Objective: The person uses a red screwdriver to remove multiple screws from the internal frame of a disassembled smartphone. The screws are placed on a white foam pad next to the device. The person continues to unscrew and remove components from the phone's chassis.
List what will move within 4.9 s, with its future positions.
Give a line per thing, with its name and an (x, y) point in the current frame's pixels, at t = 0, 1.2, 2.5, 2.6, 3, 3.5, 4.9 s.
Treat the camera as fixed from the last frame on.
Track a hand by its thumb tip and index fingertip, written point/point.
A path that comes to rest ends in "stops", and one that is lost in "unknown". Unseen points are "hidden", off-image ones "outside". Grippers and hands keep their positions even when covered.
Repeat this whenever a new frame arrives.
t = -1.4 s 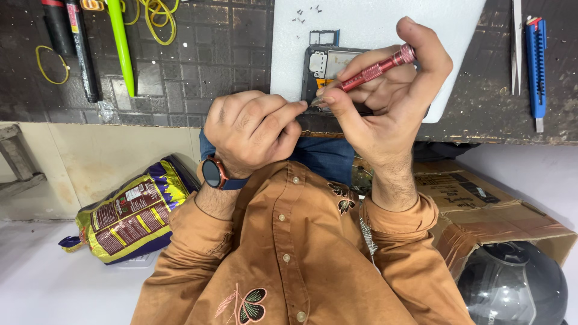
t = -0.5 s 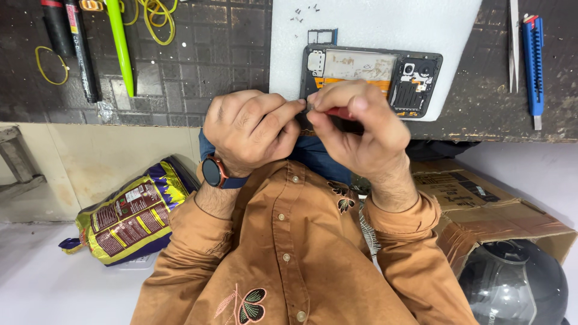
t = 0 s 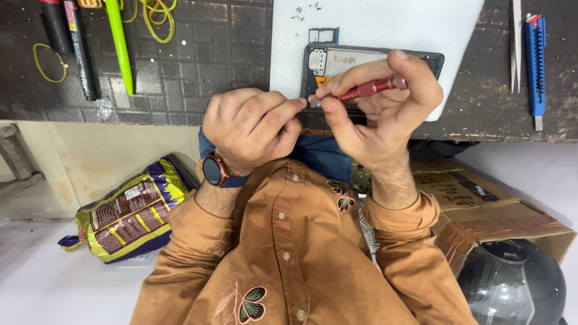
red precision screwdriver: (361, 90) (324, 127) (309, 113) (313, 109) hidden hidden hidden
left hand: (288, 106)/(299, 100) (302, 118)/(311, 107) (294, 94)/(287, 88) (298, 94)/(289, 86) (297, 91)/(303, 73) (296, 91)/(302, 80) (300, 97)/(311, 88)
right hand: (324, 97)/(391, 60) (306, 142)/(322, 132) (297, 116)/(293, 107) (300, 123)/(296, 107) (315, 124)/(307, 107) (313, 107)/(347, 104) (344, 112)/(345, 91)

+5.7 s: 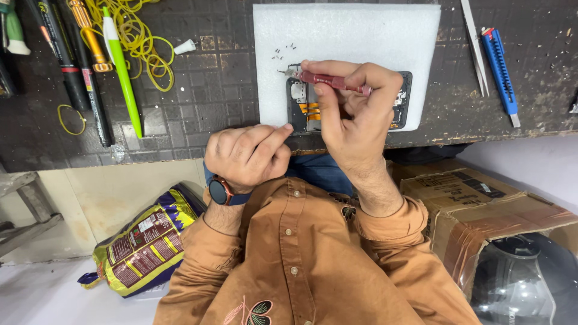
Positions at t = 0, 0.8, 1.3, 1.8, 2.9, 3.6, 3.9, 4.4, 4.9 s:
red precision screwdriver: (327, 80) (452, 89) (449, 83) (457, 83) (467, 79) (468, 82) (470, 87) (426, 93) (437, 86)
left hand: (275, 135)/(288, 127) (288, 149)/(293, 145) (375, 119)/(385, 81) (379, 116)/(389, 89) (387, 113)/(396, 84) (388, 112)/(395, 84) (388, 111)/(396, 81) (381, 134)/(381, 104) (335, 131)/(334, 98)
right hand: (324, 82)/(351, 78) (427, 90)/(514, 73) (424, 86)/(506, 67) (428, 85)/(513, 67) (434, 82)/(527, 65) (435, 82)/(531, 72) (436, 81)/(538, 78) (422, 95)/(452, 89) (440, 94)/(489, 92)

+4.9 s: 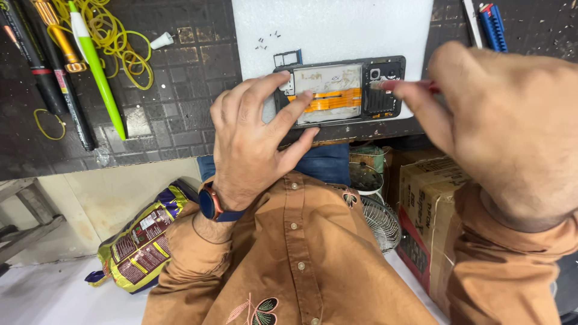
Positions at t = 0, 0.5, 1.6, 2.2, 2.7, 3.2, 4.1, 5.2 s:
red precision screwdriver: (402, 86) (405, 88) (379, 96) (404, 99) (420, 93) (428, 162) (422, 174) (447, 91)
disassembled smartphone: (339, 92) (335, 94) (326, 96) stops
left hand: (312, 131)/(307, 100) (304, 133)/(298, 124) (302, 136)/(288, 126) (243, 53)/(236, 48) (221, 52)/(220, 64) (323, 155)/(339, 173) (324, 146)/(334, 159) (280, 115)/(276, 115)
right hand: (405, 94)/(450, 91) (393, 95)/(453, 90) (377, 109)/(416, 104) (394, 102)/(421, 82) (391, 92)/(472, 69) (391, 156)/(514, 147) (375, 157)/(497, 170) (428, 92)/(511, 82)

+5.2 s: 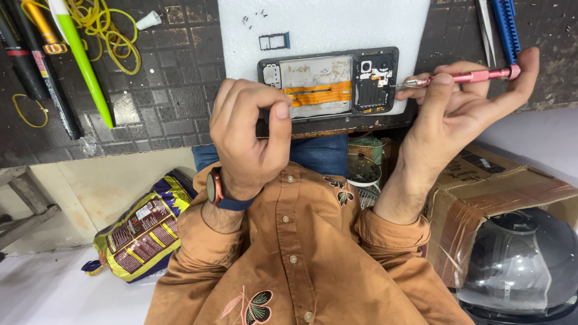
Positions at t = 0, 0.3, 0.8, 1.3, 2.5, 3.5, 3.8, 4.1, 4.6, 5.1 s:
red precision screwdriver: (459, 78) (455, 79) (454, 82) (418, 108) (425, 95) (434, 94) (428, 96) (432, 94) (439, 89) (348, 44)
left hand: (284, 100)/(280, 100) (290, 99)/(284, 102) (288, 98)/(283, 101) (289, 98)/(284, 101) (291, 98)/(286, 102) (296, 97)/(291, 98) (298, 93)/(291, 95) (252, 52)/(246, 46) (264, 43)/(257, 40) (251, 56)/(242, 60)
right hand: (439, 78)/(528, 68) (432, 76)/(518, 67) (428, 87)/(525, 80) (406, 100)/(449, 122) (431, 110)/(461, 101) (430, 100)/(464, 79) (426, 106)/(463, 105) (431, 99)/(472, 90) (429, 93)/(476, 75) (338, 40)/(385, 23)

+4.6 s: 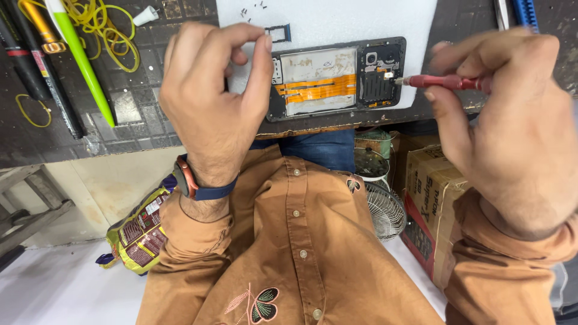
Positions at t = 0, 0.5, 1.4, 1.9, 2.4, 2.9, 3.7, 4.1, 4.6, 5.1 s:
red precision screwdriver: (443, 81) (347, 37) (469, 55) (450, 83) (450, 83) (432, 126) (422, 118) (412, 120) stops
left hand: (261, 38)/(253, 36) (250, 52)/(240, 56) (251, 60)/(243, 59) (349, 123)/(355, 106) (365, 117)/(372, 98) (360, 115)/(373, 99) (365, 111)/(367, 98) (363, 112)/(365, 99) (358, 118)/(362, 105) (359, 115)/(360, 103)
right hand: (432, 85)/(481, 66) (337, 33)/(384, 14) (442, 50)/(553, 21) (425, 86)/(514, 54) (425, 86)/(511, 57) (404, 112)/(474, 127) (413, 122)/(434, 113) (404, 131)/(445, 128) (402, 131)/(448, 130) (398, 143)/(444, 121)

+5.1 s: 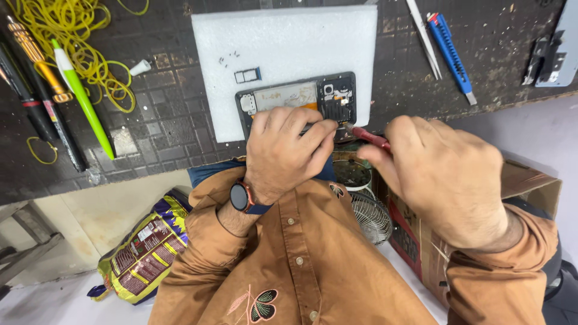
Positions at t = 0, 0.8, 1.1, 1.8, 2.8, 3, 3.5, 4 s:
red precision screwdriver: (370, 137) (377, 130) (389, 124) (269, 92) (383, 118) stops
left hand: (331, 133)/(330, 123) (229, 81)/(219, 74) (220, 79)/(210, 59) (221, 77)/(212, 58) (288, 121)/(285, 109) (308, 131)/(311, 118) (308, 128)/(312, 116) (307, 126)/(311, 116)
right hand: (363, 155)/(396, 134) (364, 131)/(393, 122) (376, 120)/(422, 122) (262, 96)/(288, 100) (360, 116)/(418, 102) (361, 114)/(419, 102) (359, 113)/(413, 106) (358, 111)/(411, 106)

